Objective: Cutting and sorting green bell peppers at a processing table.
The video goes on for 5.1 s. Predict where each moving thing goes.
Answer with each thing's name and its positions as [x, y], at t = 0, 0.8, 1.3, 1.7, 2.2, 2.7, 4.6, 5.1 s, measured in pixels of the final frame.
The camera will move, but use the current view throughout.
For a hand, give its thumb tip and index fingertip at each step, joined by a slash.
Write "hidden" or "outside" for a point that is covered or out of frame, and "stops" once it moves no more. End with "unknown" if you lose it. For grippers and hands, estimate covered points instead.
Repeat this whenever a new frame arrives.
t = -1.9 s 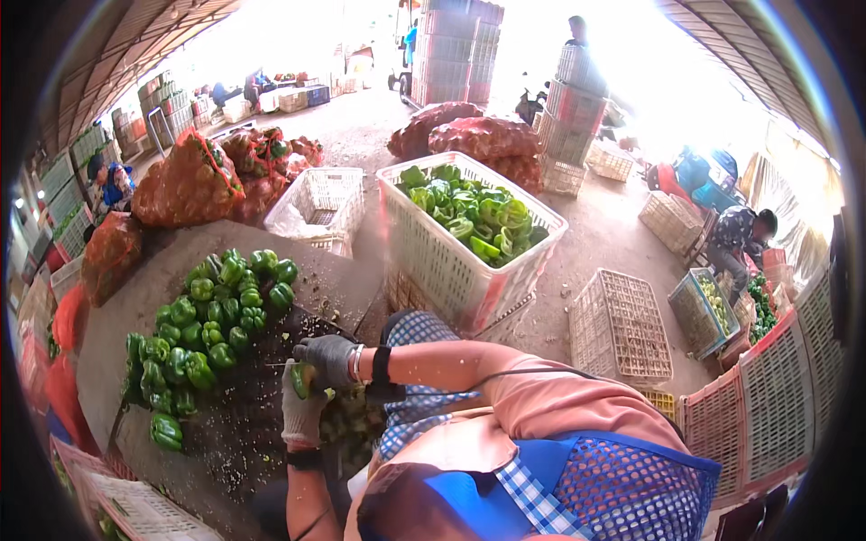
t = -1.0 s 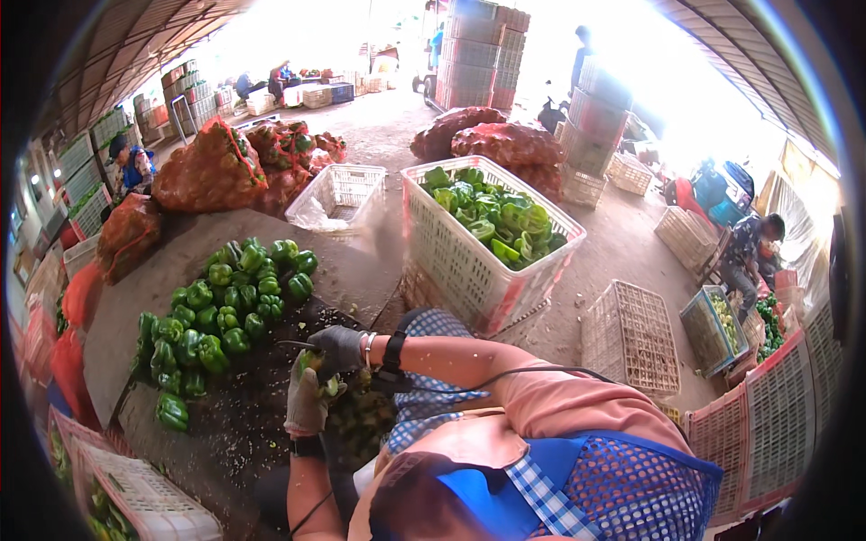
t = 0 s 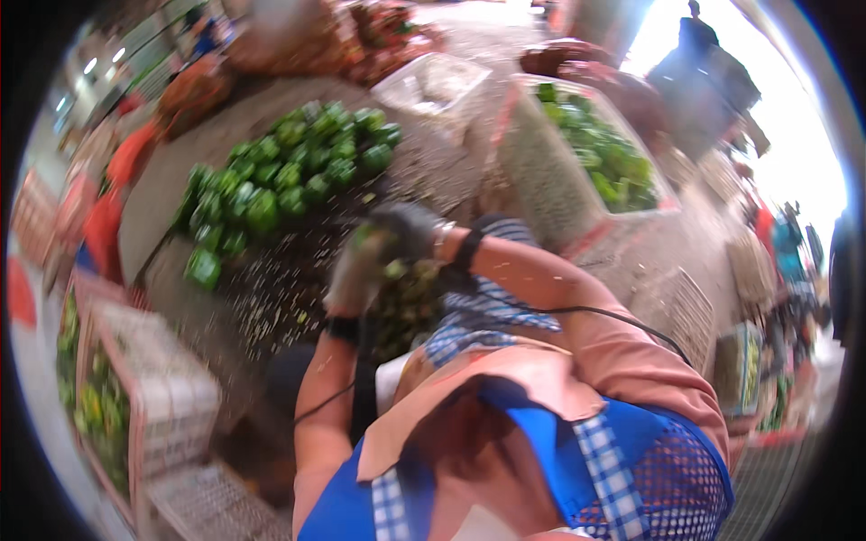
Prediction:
curved knife: [355, 218] [362, 209] [384, 170] [386, 145] [382, 217] [656, 166] hidden hidden
green bell pepper: [369, 239] [376, 239] [359, 230] [328, 229] [375, 253] [604, 151] hidden hidden
left hand: [388, 261]/[389, 231] [389, 253]/[377, 219] [362, 248]/[352, 213] [334, 248]/[328, 232] [384, 259]/[385, 243] [602, 156]/[601, 141] unknown
right hand: [380, 257]/[371, 224] [386, 246]/[390, 229] [370, 208]/[375, 216] [364, 198]/[367, 186] [389, 236]/[393, 231] [635, 170]/[635, 168] [618, 162]/[630, 154] [636, 172]/[644, 166]

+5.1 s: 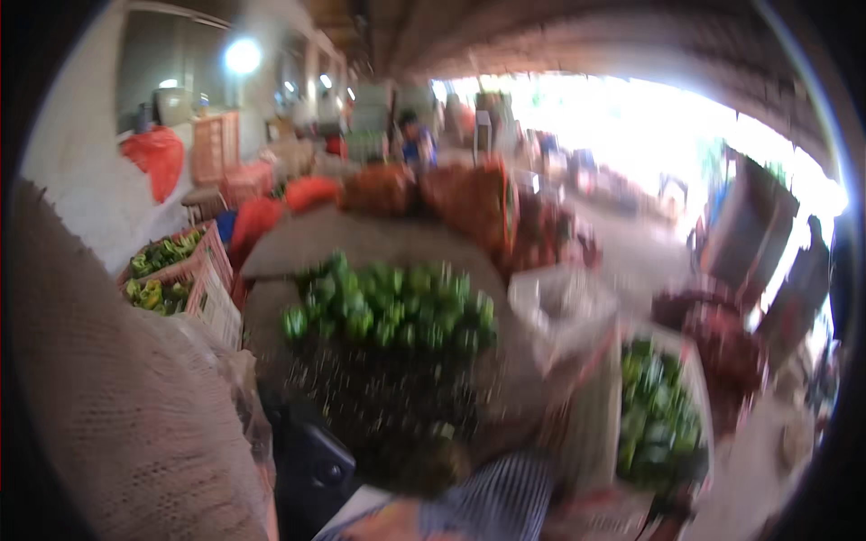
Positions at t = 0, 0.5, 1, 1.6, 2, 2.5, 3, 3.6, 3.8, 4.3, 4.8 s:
curved knife: hidden hidden [508, 374] [509, 399] [514, 396] [495, 398] [494, 393] [425, 406] [407, 409] [423, 397] [408, 420]
dark green bell pepper: hidden hidden hidden hidden hidden hidden [485, 331] [389, 418] [380, 420] [401, 411] [384, 413]
right hand: [693, 441]/[705, 435] [700, 451]/[715, 443] [485, 391]/[486, 387] [487, 410]/[489, 408] [491, 403]/[493, 402] [476, 403]/[475, 407] [477, 401]/[477, 401] [412, 422]/[417, 415] [398, 429]/[405, 420] [410, 425]/[412, 412] [404, 439]/[408, 435]

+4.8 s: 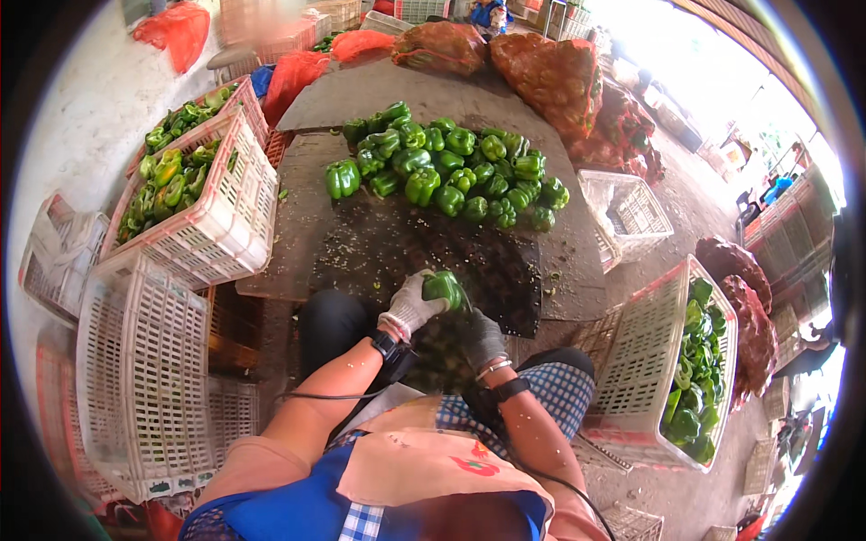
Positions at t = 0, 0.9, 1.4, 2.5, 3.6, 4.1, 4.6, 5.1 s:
curved knife: [465, 299] [486, 288] [469, 285] [487, 293] hidden [487, 306] [642, 327] [743, 338]
dark green bell pepper: [441, 289] [430, 283] [459, 309] [442, 328] [453, 330] [449, 345] [445, 288] [717, 300]
left hand: [447, 304]/[430, 273] [429, 279]/[432, 277] [468, 324]/[465, 302] [440, 308]/[448, 316] [462, 335]/[464, 321] [454, 323]/[462, 322] [447, 287]/[451, 279] [730, 305]/[713, 286]
right hand: [458, 321]/[462, 316] [464, 321]/[473, 298] [453, 338]/[465, 290] [463, 322]/[473, 294] [455, 349]/[460, 328] [464, 349]/[460, 337] [480, 289]/[488, 281] [730, 325]/[722, 325]

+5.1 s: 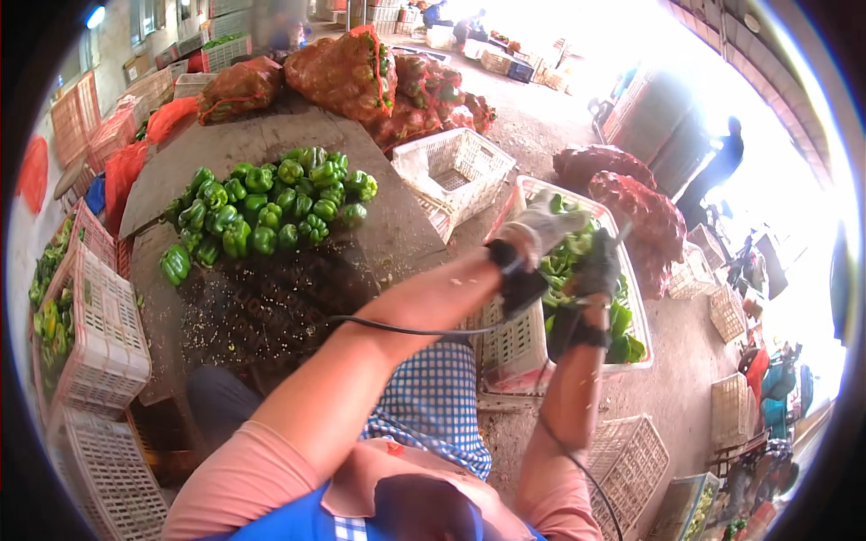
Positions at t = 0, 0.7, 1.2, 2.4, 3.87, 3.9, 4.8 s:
curved knife: [621, 235] [345, 312] [336, 302] [334, 276] [314, 334] [314, 332] [326, 340]
large green bell pepper: [175, 264] [175, 264] [212, 260] [287, 318] [288, 333] [289, 333] [283, 353]
left hand: [580, 212]/[557, 202] [180, 265]/[151, 256] [227, 283]/[200, 246] [300, 335]/[282, 297] [303, 346]/[298, 319] [303, 346]/[299, 320] [290, 366]/[299, 333]
right hand: [599, 230]/[591, 233] [347, 337]/[344, 321] [337, 331]/[334, 312] [324, 303]/[321, 292] [337, 348]/[330, 334] [338, 348]/[332, 334] [341, 348]/[338, 333]

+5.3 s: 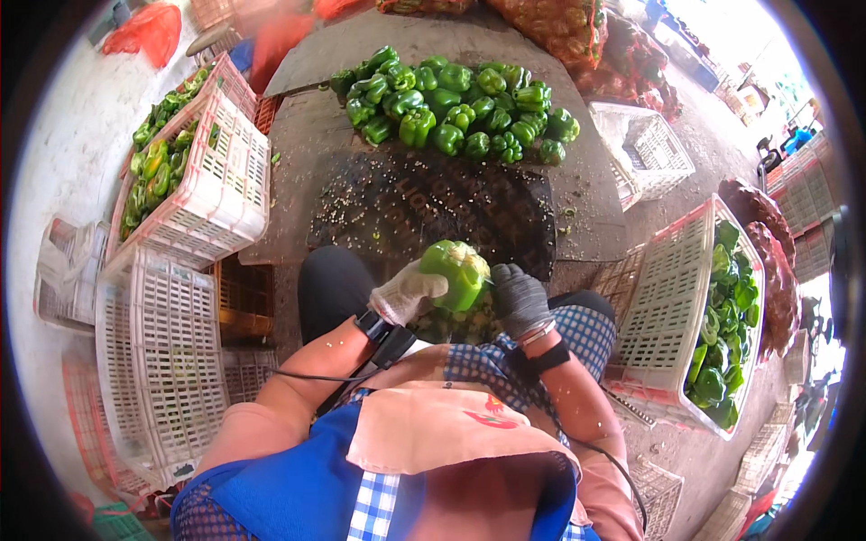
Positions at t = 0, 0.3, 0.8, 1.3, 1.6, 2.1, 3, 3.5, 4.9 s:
curved knife: [479, 276] [477, 280] [484, 282] [481, 281] [481, 287] [483, 297] [504, 270] [516, 254] [512, 268]
large green bell pepper: [453, 275] [456, 284] [459, 289] [456, 297] [453, 301] [451, 308] [456, 314] [461, 312] [459, 265]
left hand: [450, 285]/[467, 250] [439, 285]/[471, 264] [438, 297]/[470, 266] [430, 293]/[467, 274] [445, 307]/[469, 282] [436, 306]/[468, 289] [447, 322]/[466, 304] [461, 322]/[475, 296] [442, 285]/[464, 234]
right hand: [492, 289]/[495, 276] [493, 291]/[495, 275] [497, 291]/[496, 273] [495, 293]/[490, 276] [492, 298]/[490, 283] [496, 305]/[496, 287] [490, 304]/[488, 288] [498, 288]/[506, 276] [513, 283]/[512, 272]

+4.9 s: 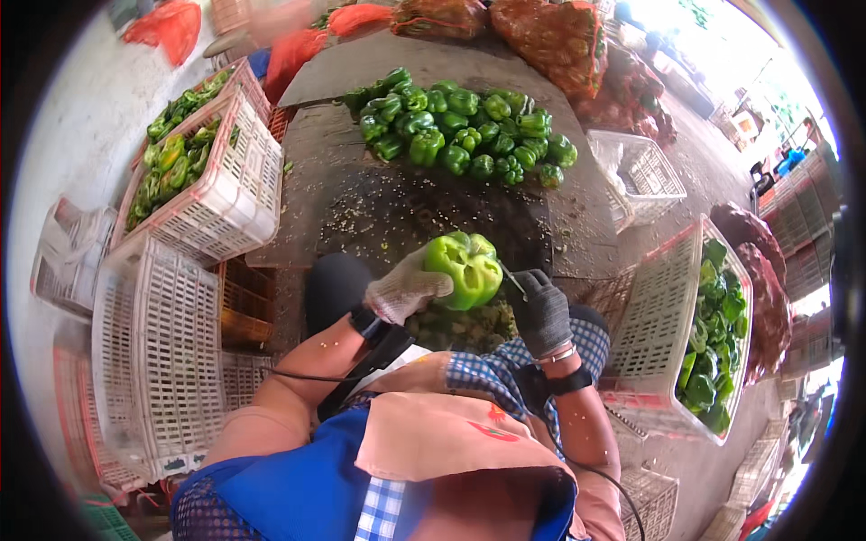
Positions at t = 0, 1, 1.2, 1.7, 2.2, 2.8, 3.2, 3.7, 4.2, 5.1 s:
curved knife: [510, 277] [498, 285] [502, 288] [481, 284] [459, 280] [469, 276] [554, 244] [514, 247] [500, 233] [467, 230]
large green bell pepper: [463, 270] [467, 290] [465, 302] [450, 303] [464, 303] [458, 313] [478, 302] [476, 268] [455, 240] [467, 251]
left hand: [449, 287]/[467, 243] [464, 301]/[480, 265] [446, 299]/[473, 280] [426, 285]/[455, 280] [439, 291]/[478, 282] [437, 305]/[473, 293] [458, 295]/[484, 291] [472, 298]/[472, 240] [462, 268]/[434, 216] [453, 253]/[455, 237]
right hand: [511, 291]/[511, 281] [506, 292]/[509, 278] [518, 288]/[515, 273] [494, 305]/[493, 292] [491, 294]/[493, 276] [502, 297]/[506, 284] [523, 272]/[525, 263] [495, 274]/[487, 263] [477, 248]/[480, 242] [461, 266]/[471, 245]

